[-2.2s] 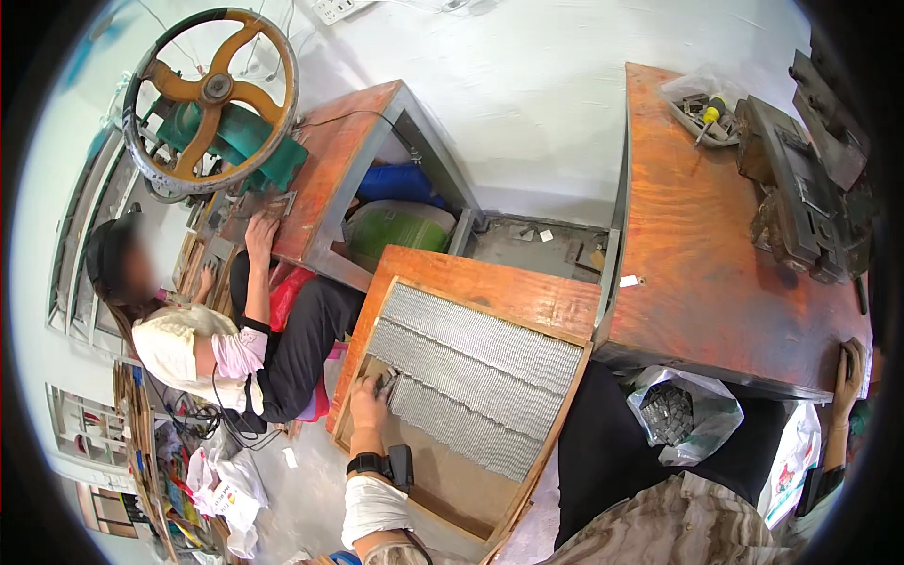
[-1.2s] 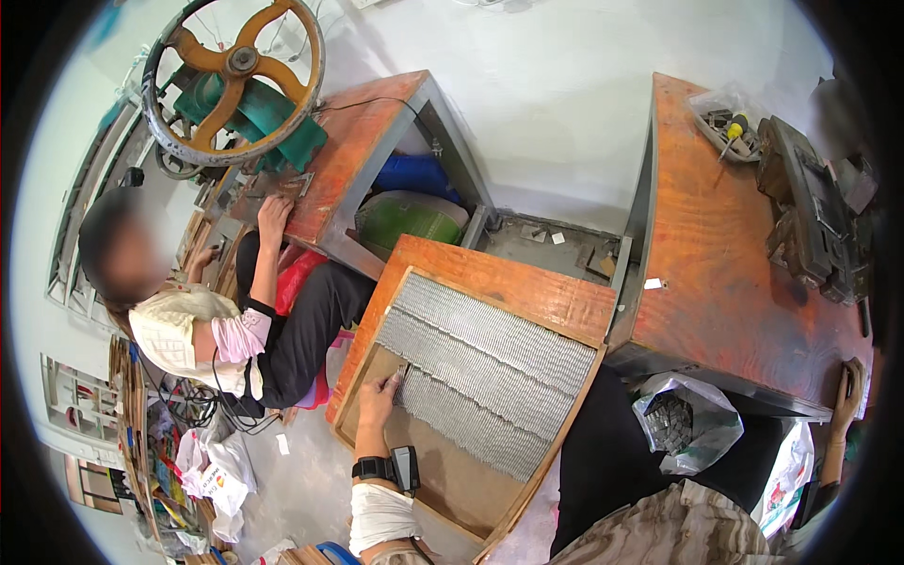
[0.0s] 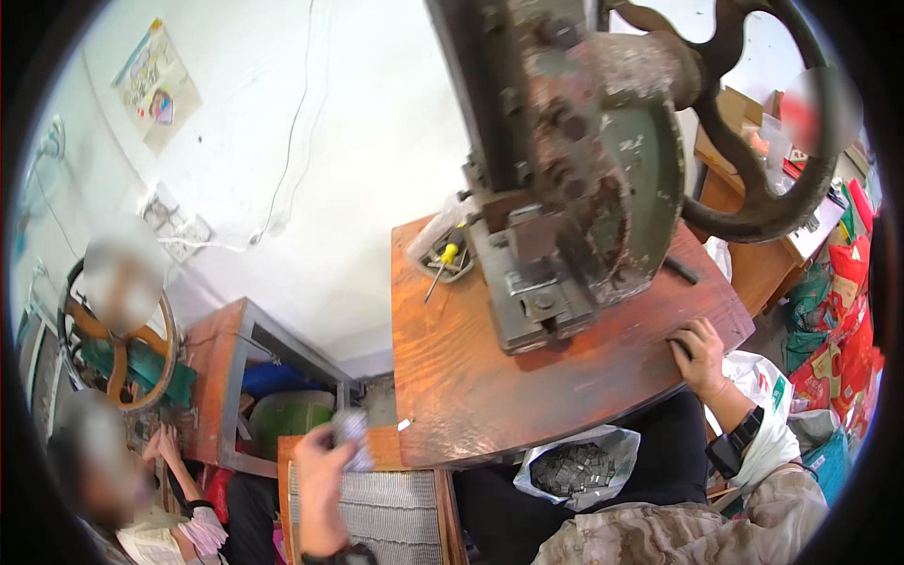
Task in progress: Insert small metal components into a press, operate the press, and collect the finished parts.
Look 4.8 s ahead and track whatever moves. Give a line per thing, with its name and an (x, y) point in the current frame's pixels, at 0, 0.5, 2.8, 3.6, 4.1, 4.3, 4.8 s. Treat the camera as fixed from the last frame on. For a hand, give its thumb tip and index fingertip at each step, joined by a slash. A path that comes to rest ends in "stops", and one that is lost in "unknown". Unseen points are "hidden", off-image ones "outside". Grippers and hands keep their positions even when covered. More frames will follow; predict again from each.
stack of small metal strips: (352, 439) hidden (541, 278) (496, 267) (461, 334) (497, 397) (485, 418)
left hand: (352, 447)/(346, 431) (527, 256)/(501, 255) (488, 294)/(485, 274) (528, 272)/(497, 258) (479, 342)/(449, 332) (499, 416)/(473, 386) (453, 406)/(482, 398)
right hand: (678, 344)/(679, 337) (672, 349)/(674, 339) (745, 174)/(736, 161) unknown

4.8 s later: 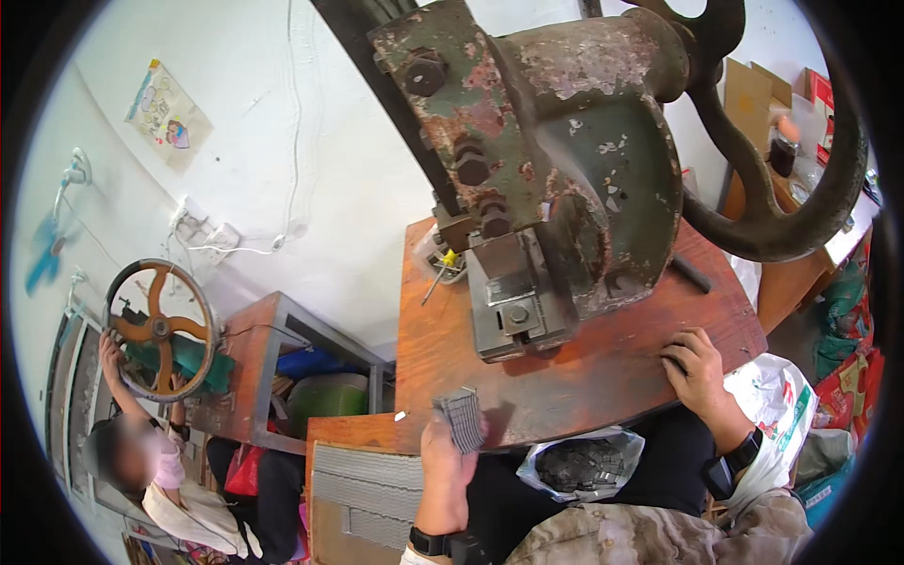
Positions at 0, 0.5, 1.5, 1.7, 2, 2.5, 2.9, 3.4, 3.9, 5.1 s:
stack of small metal strips: (462, 420) (503, 469) hidden hidden hidden hidden hidden hidden hidden hidden
stack of small metal strips: hidden hidden (356, 519) (356, 519) (355, 518) (356, 521) (355, 522) (336, 514) (480, 275) (511, 282)
left hand: (429, 408)/(464, 400) (471, 452)/(514, 450) (358, 521)/(344, 515) (361, 523)/(346, 514) (362, 528)/(345, 516) (361, 526)/(347, 519) (360, 530)/(343, 519) (342, 517)/(337, 513) (488, 297)/(469, 292) (487, 280)/(482, 259)
right hand: (668, 362)/(669, 352) (670, 357)/(670, 348) (699, 331)/(695, 326) (703, 330)/(700, 323) (705, 329)/(702, 324) (705, 330)/(700, 323) (705, 329)/(702, 322) (684, 347)/(685, 339) (665, 359)/(667, 348) (501, 304)/(532, 242)

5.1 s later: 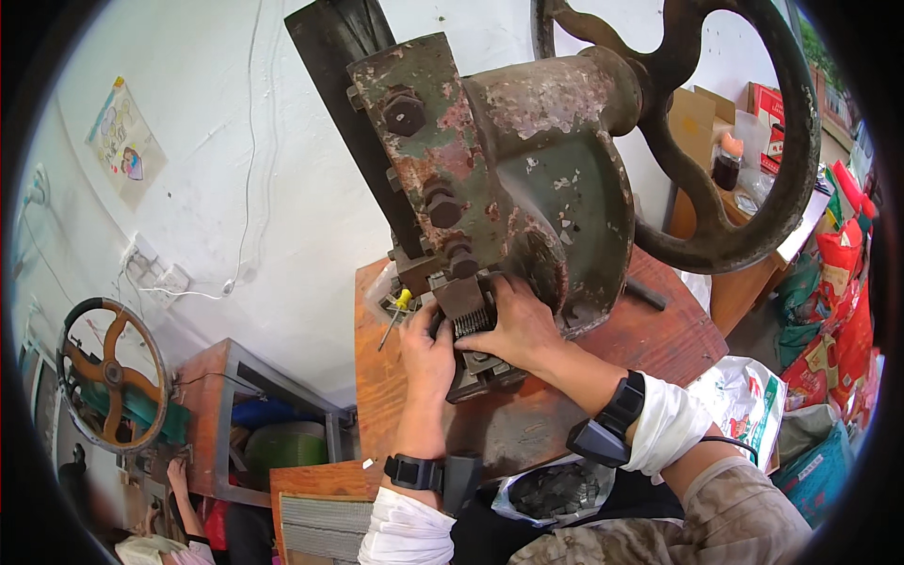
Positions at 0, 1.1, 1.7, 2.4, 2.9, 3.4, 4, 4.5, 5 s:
stack of small metal strips: (470, 322) (460, 335) (433, 348) (471, 320) (429, 326) (464, 430) (470, 432) (442, 420) (448, 506)
large dark press handwheel with red grip: (654, 85) (626, 81) (598, 92) (624, 89) (645, 88) stops
left hand: (445, 322)/(439, 302) (458, 332)/(457, 312) (435, 344)/(438, 326) (502, 322)/(451, 310) (447, 334)/(420, 326) (465, 453)/(437, 428) (486, 446)/(447, 421) (451, 427)/(421, 416) (410, 491)/(450, 475)
right hand: (463, 345)/(488, 281) (583, 370)/(673, 252) (757, 120)/(762, 104) unknown

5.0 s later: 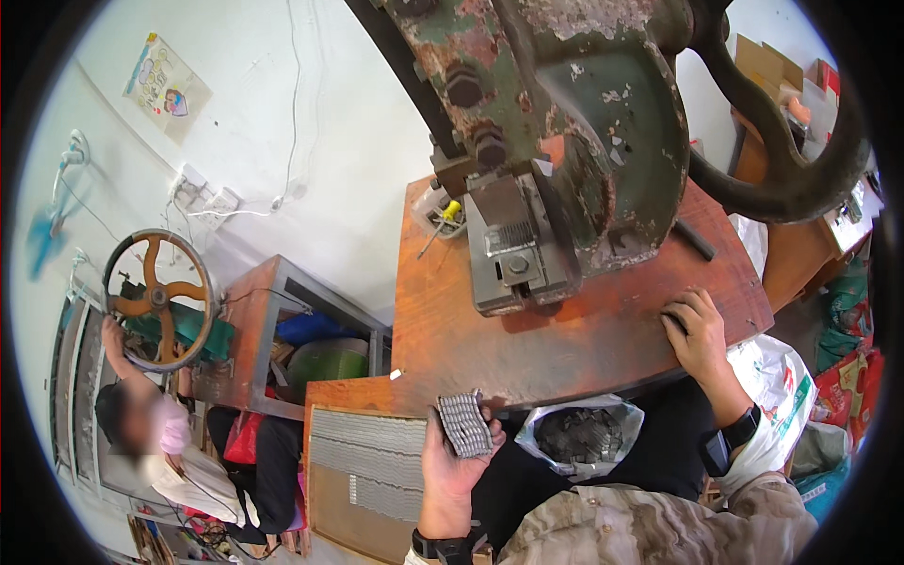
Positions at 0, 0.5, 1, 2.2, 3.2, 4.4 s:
stack of small metal strips: (465, 425) (559, 447) hidden hidden hidden hidden
stack of small metal strips: hidden hidden (367, 484) (337, 487) (501, 240) (541, 235)
large dark press handwheel with red grip: (708, 20) (708, 20) (708, 20) (708, 20) (708, 20) (740, 18)
left hand: (432, 405)/(473, 394) (527, 441)/(520, 440) (361, 484)/(355, 483) (344, 481)/(339, 476) (481, 233)/(484, 220) (501, 249)/(497, 225)
right hand: (668, 320)/(671, 310) (663, 316)/(663, 308) (693, 303)/(691, 296) (678, 314)/(678, 305) (646, 321)/(648, 306) unknown

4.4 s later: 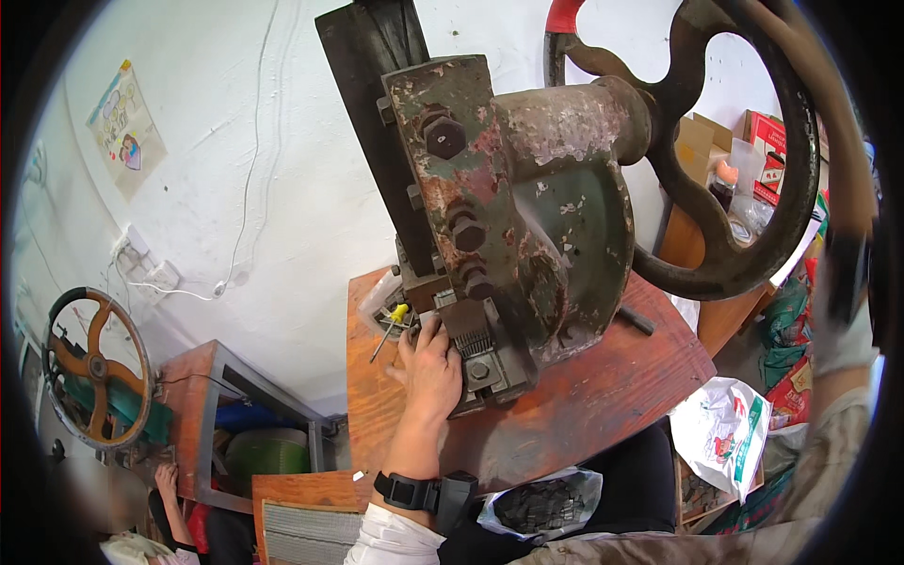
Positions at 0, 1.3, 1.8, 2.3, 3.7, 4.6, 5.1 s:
stack of small metal strips: (473, 342) (463, 342) (416, 343) (391, 462) (424, 523) hidden hidden
large dark press handwheel with red grip: (661, 110) hidden hidden (630, 122) stops
left hand: (437, 359)/(431, 335) (435, 356)/(432, 331) (453, 347)/(424, 335) (415, 469)/(386, 454) (384, 509)/(431, 504) outside outside

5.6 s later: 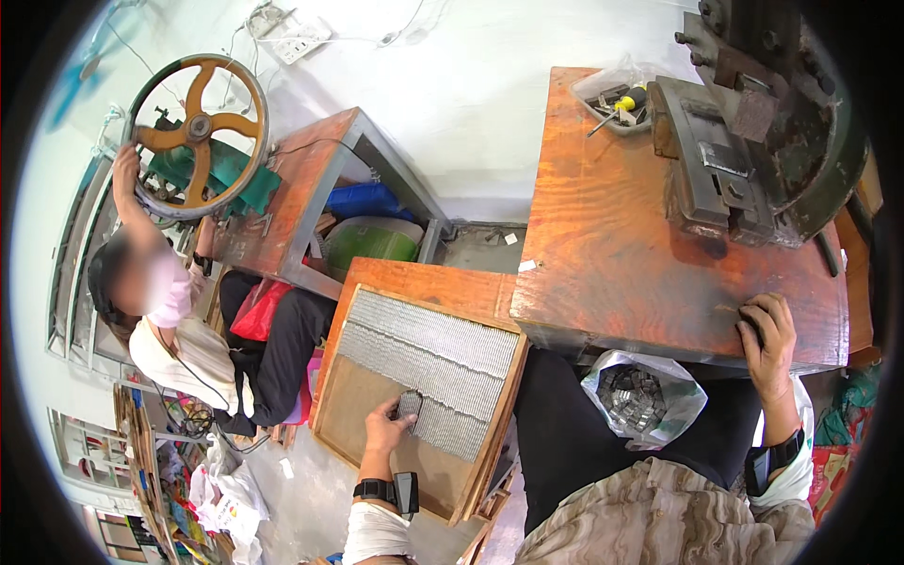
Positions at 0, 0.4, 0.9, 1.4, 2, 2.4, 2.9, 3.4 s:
stack of small metal strips: (408, 407) (407, 409) (391, 399) (672, 150) (691, 161) (702, 165) stops
left hand: (415, 417)/(397, 398) (413, 420)/(399, 402) (397, 404)/(384, 395) (683, 177)/(653, 152) (672, 151)/(673, 132) (672, 153)/(669, 131) (675, 160)/(675, 137) (681, 165)/(690, 136)

